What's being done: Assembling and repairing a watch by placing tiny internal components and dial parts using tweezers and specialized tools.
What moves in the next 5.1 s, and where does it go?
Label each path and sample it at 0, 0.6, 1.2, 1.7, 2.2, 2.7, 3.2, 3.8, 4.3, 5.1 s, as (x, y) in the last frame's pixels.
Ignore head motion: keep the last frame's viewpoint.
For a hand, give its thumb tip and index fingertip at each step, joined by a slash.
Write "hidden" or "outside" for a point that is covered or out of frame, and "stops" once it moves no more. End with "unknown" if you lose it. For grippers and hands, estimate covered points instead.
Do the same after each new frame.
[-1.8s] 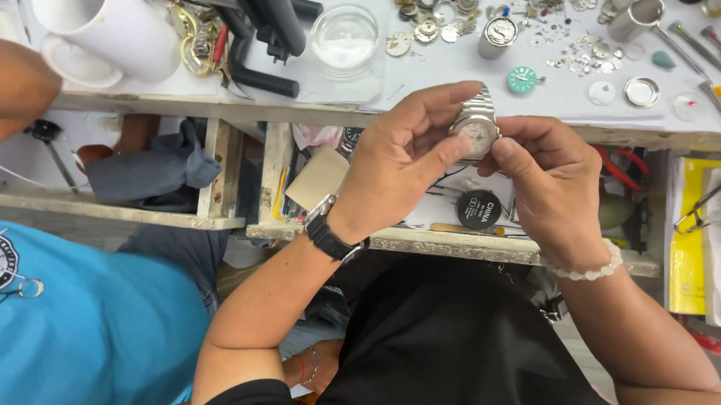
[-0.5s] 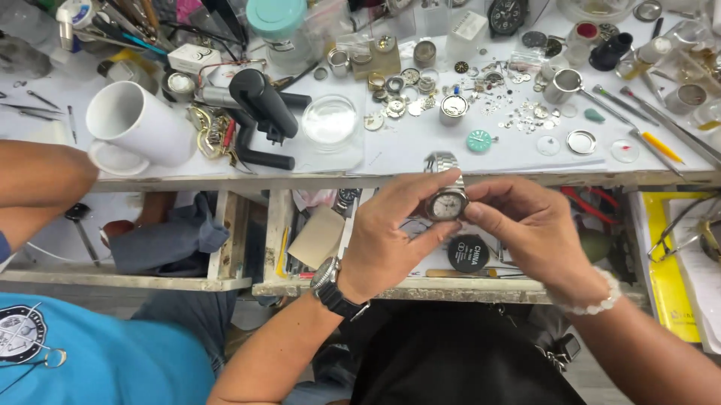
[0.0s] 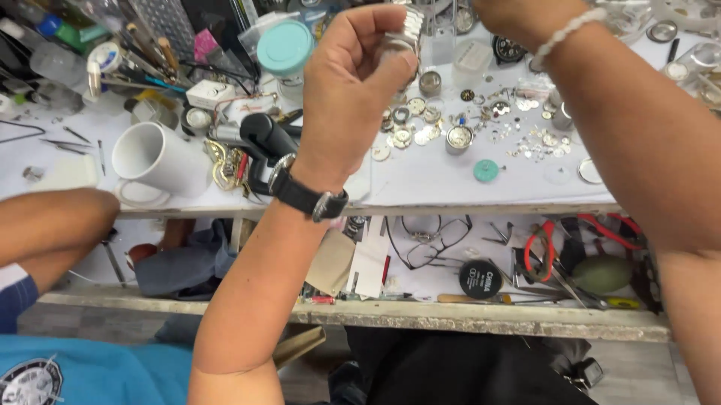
silver metal-bracelet wristwatch: (400, 40) outside (414, 39) (433, 70) (425, 101) (424, 80) (407, 59) (435, 122) (457, 144) (449, 188)
clear plastic watch display stand: (439, 32) (432, 5) (446, 17) stops
left hand: (411, 59)/(400, 23) (368, 4)/outside (372, 52)/(373, 1) (423, 79)/(422, 28) (410, 111)/(413, 70) (403, 96)/(411, 81) (377, 80)/(393, 55) (423, 108)/(423, 121) (444, 161)/(448, 156) (439, 150)/(426, 185)

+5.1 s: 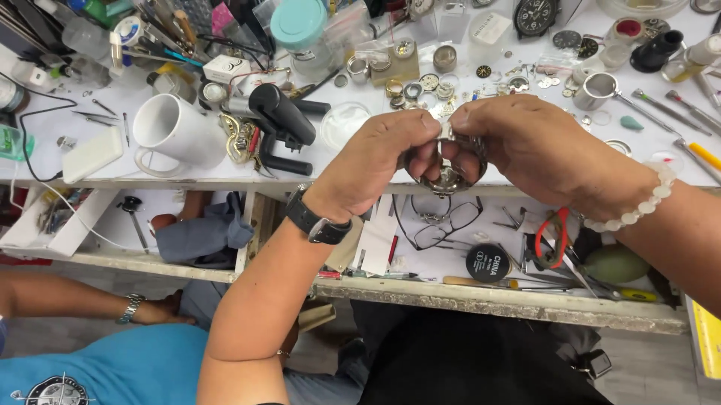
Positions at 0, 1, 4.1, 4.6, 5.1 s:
silver metal-bracelet wristwatch: (447, 161) (466, 165) hidden hidden hidden
left hand: (436, 121)/(422, 157) (453, 129)/(458, 143) (519, 225)/(509, 236) unknown
right hand: (457, 120)/(432, 157) (497, 125)/(496, 142) unknown

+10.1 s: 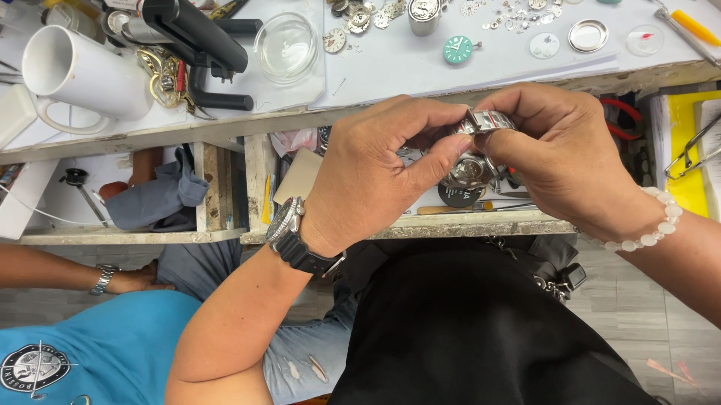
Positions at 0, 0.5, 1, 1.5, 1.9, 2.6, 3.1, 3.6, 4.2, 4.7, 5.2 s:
silver metal-bracelet wristwatch: (473, 152) (463, 148) (462, 150) (466, 153) (453, 141) (429, 118) (443, 140) (437, 40) outside outside outside
left hand: (462, 140)/(464, 119) (450, 143)/(452, 139) (457, 157)/(447, 155) (467, 149)/(451, 152) (486, 129)/(467, 161) (403, 55)/(409, 107) (427, 64)/(420, 125) (427, 82)/(437, 40) outside outside outside
right hand: (484, 142)/(471, 130) (473, 155)/(466, 147) (466, 167)/(472, 176) (466, 159)/(485, 176) (464, 166)/(472, 171) (445, 84)/(454, 71) (459, 86)/(501, 109) (457, 6)/(484, 36) outside outside outside

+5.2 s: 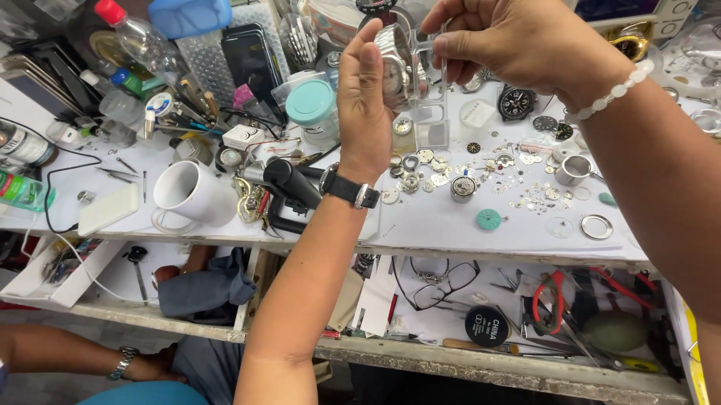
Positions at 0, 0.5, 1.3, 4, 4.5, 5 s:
silver metal-bracelet wristwatch: (398, 68) (417, 78) (434, 61) hidden hidden (456, 62)
clear plastic watch display stand: (429, 101) (443, 109) (435, 95) hidden hidden hidden
left hand: (368, 50)/(379, 23) (396, 63)/(408, 29) (431, 46)/(419, 10) (449, 336)/(497, 324) (446, 220)/(445, 191) (423, 55)/(420, 65)
right hand: (433, 44)/(426, 37) (424, 46)/(423, 15) (437, 29)/(440, 28) unknown

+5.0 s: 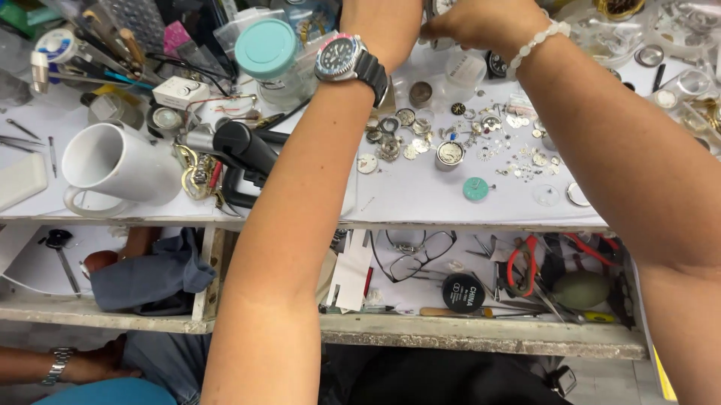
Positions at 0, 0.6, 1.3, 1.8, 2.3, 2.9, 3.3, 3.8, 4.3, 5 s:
silver metal-bracelet wristwatch: (439, 9) (449, 16) (444, 20) (442, 23) hidden hidden hidden hidden hidden hidden
clear plastic watch display stand: hidden hidden hidden (437, 62) (445, 73) (462, 97) hidden hidden hidden hidden
left hand: outside/(402, 8) (379, 63)/(375, 67) (405, 13)/(398, 11) (423, 60)/(426, 29) (469, 288)/(473, 265) (503, 378)/(500, 361) (414, 304)/(410, 306) (393, 293)/(399, 287) (409, 294)/(414, 285) (421, 302)/(416, 298)
right hand: (413, 34)/(445, 34) (424, 47)/(454, 23) (427, 45)/(451, 14) (434, 40)/(468, 24) (493, 209)/(508, 180) (516, 301)/(515, 293) (534, 294)/(545, 313) (511, 302)/(515, 311) (520, 303)/(512, 308) (506, 305)/(508, 307)

